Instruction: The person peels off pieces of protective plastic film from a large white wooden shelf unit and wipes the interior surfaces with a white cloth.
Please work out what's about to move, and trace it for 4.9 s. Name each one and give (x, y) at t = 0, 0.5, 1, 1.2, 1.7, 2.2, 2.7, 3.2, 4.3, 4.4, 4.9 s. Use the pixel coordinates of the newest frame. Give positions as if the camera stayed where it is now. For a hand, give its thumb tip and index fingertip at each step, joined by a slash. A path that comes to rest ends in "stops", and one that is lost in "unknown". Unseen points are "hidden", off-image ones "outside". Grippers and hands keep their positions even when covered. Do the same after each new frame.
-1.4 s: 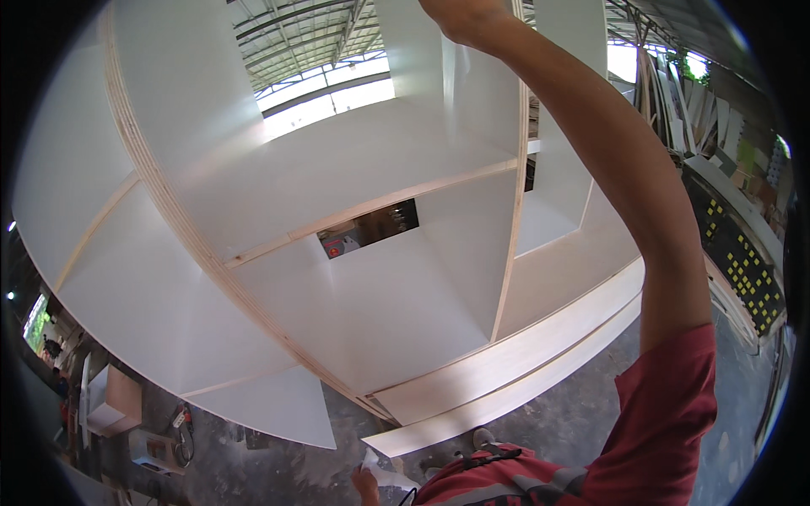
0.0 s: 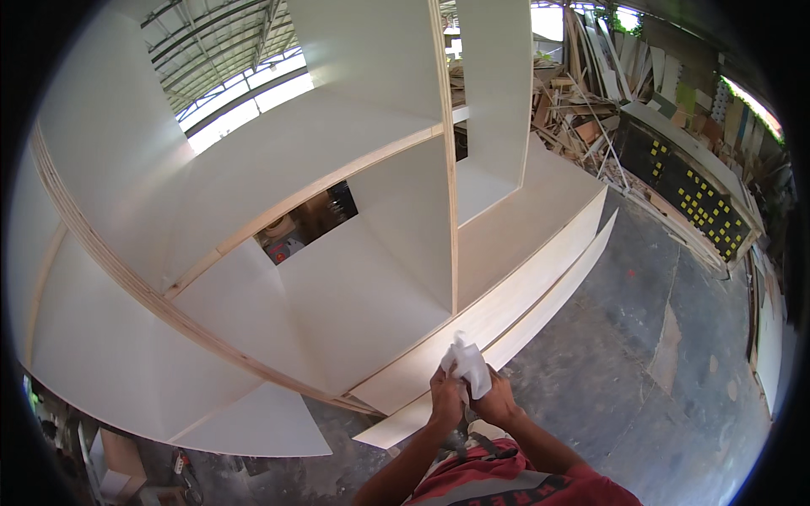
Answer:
crumpled white cloth-like wad: (468, 364) (461, 359) (515, 351) (510, 360) (532, 364) (518, 349) (514, 370) (513, 370) (519, 377) (518, 375) (531, 345)
left hand: (450, 362)/(457, 353) (439, 354)/(467, 353) (242, 311)/(241, 252) (180, 317)/(179, 240) (132, 318)/(129, 308) (158, 248)/(157, 253) (157, 239)/(156, 244) (154, 244)/(160, 242) (157, 249)/(164, 247) (179, 222)/(185, 217) (341, 115)/(339, 115)
right hand: (471, 390)/(466, 378) (456, 365)/(452, 338) (504, 318)/(507, 331) (501, 334)/(506, 346) (531, 344)/(532, 347) (517, 330)/(518, 339) (515, 351)/(515, 358) (514, 346)/(512, 355) (519, 353)/(518, 362) (521, 354)/(521, 363) (537, 324)/(534, 333)

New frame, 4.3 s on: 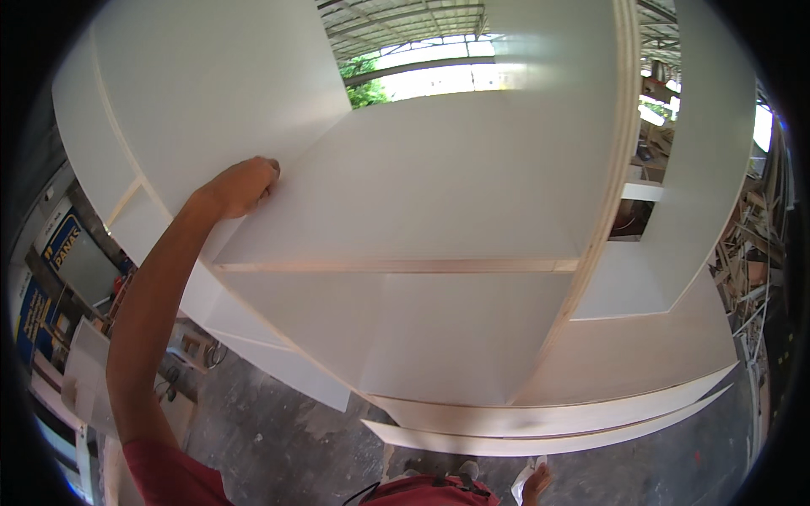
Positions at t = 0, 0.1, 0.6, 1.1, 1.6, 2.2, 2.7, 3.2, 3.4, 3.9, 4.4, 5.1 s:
crumpled white cloth-like wad: (524, 481) (526, 478) (555, 467) (536, 490) (533, 489) (531, 492) (543, 501) (533, 498) (540, 499) (548, 495) (541, 499) (529, 499)
left hand: (254, 196)/(261, 197) (282, 181)/(290, 179) (500, 139)/(500, 137) (504, 136)/(500, 129) (492, 125)/(497, 121) (492, 110)/(495, 112) (435, 117)/(430, 111) (441, 107)/(441, 109) (456, 99)/(457, 103) (466, 103)/(470, 110) (463, 123)/(467, 120) (455, 120)/(459, 120)
right hand: (543, 462)/(537, 467) (544, 464)/(538, 469) (576, 454)/(568, 458) (555, 478)/(546, 484) (553, 474)/(545, 482) (547, 482)/(538, 485) (542, 497)/(543, 494) (529, 500)/(533, 495) (533, 498)/(538, 492) (550, 490)/(555, 485) (546, 494)/(550, 489) (538, 499)/(542, 494)

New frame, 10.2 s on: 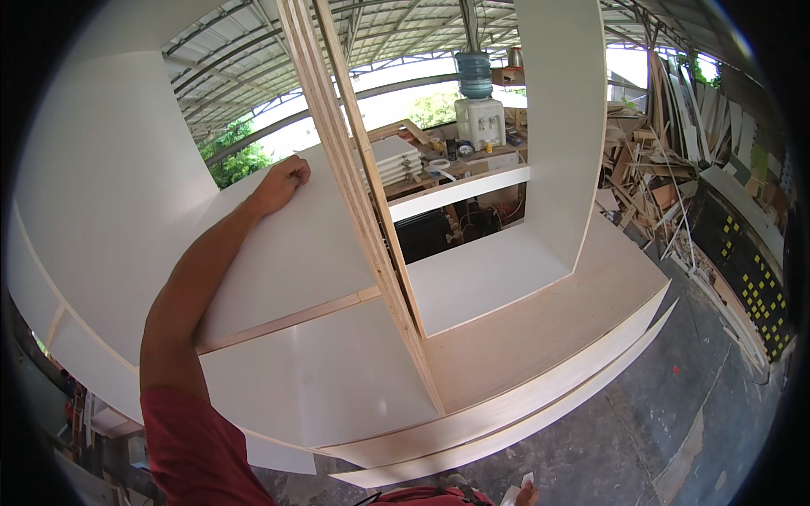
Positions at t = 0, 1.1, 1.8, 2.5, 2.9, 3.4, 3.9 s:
translucent plastic film piece: hidden (285, 188) (275, 195) (254, 216) (225, 220) (191, 225) (159, 232)
left hand: (296, 180)/(303, 175) (288, 177)/(287, 181) (276, 174)/(276, 180) (252, 214)/(238, 211) (236, 209)/(235, 206) (198, 219)/(193, 211) (146, 212)/(142, 201)

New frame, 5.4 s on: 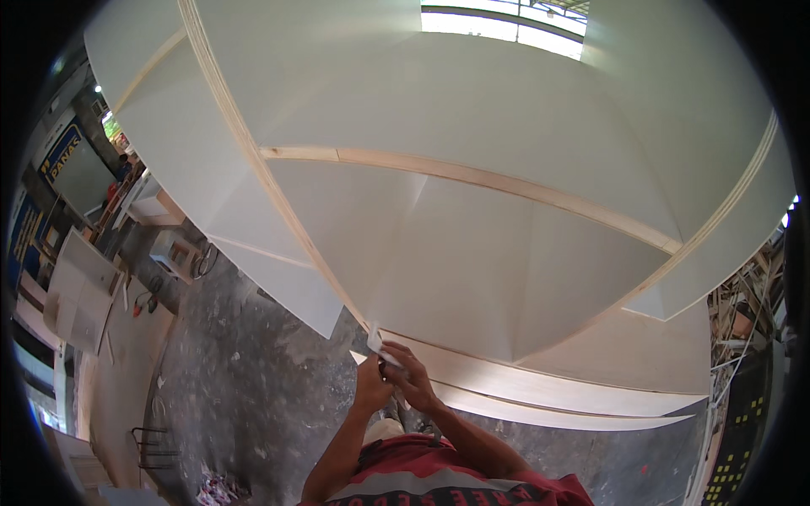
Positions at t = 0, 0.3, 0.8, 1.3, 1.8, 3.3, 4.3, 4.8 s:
crumpled white cloth-like wad: (382, 348) (423, 354) (363, 334) (302, 310) (275, 242) (289, 262) (285, 252) (286, 248)
left hand: (393, 369)/(391, 359) (406, 359)/(400, 326) (401, 315)/(397, 319) (285, 285)/(295, 294) (268, 201)/(270, 216) (285, 213)/(288, 213) (285, 210)/(288, 206) (286, 208)/(288, 203)
right hand: (392, 369)/(386, 350) (444, 335)/(435, 330) (396, 330)/(392, 323) (614, 88)/(614, 88) (584, 106)/(596, 108) (582, 105)/(606, 110) (598, 102)/(606, 107) (581, 98)/(606, 113)

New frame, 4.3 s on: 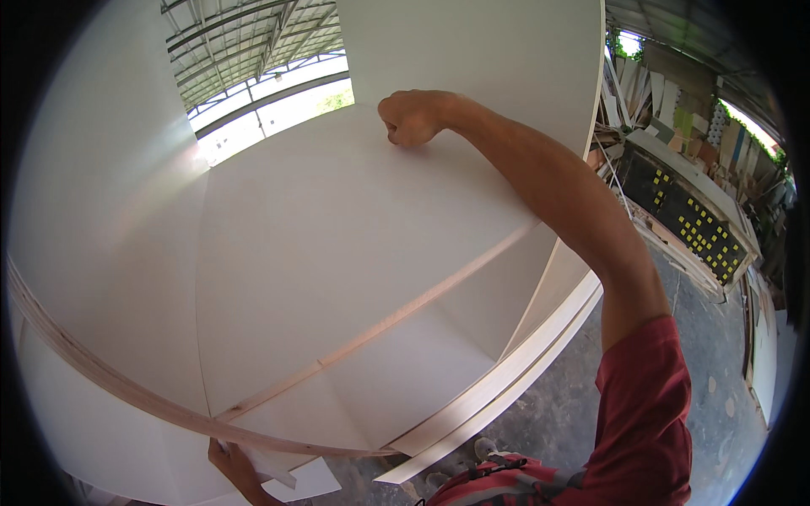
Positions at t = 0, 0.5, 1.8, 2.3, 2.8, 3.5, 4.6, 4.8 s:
right hand: (408, 130)/(419, 131) (392, 138)/(417, 134) (398, 87)/(393, 82) (461, 122)/(462, 100) (443, 104)/(441, 95) (436, 93)/(430, 90) (664, 324)/(666, 324) (638, 259)/(622, 237)

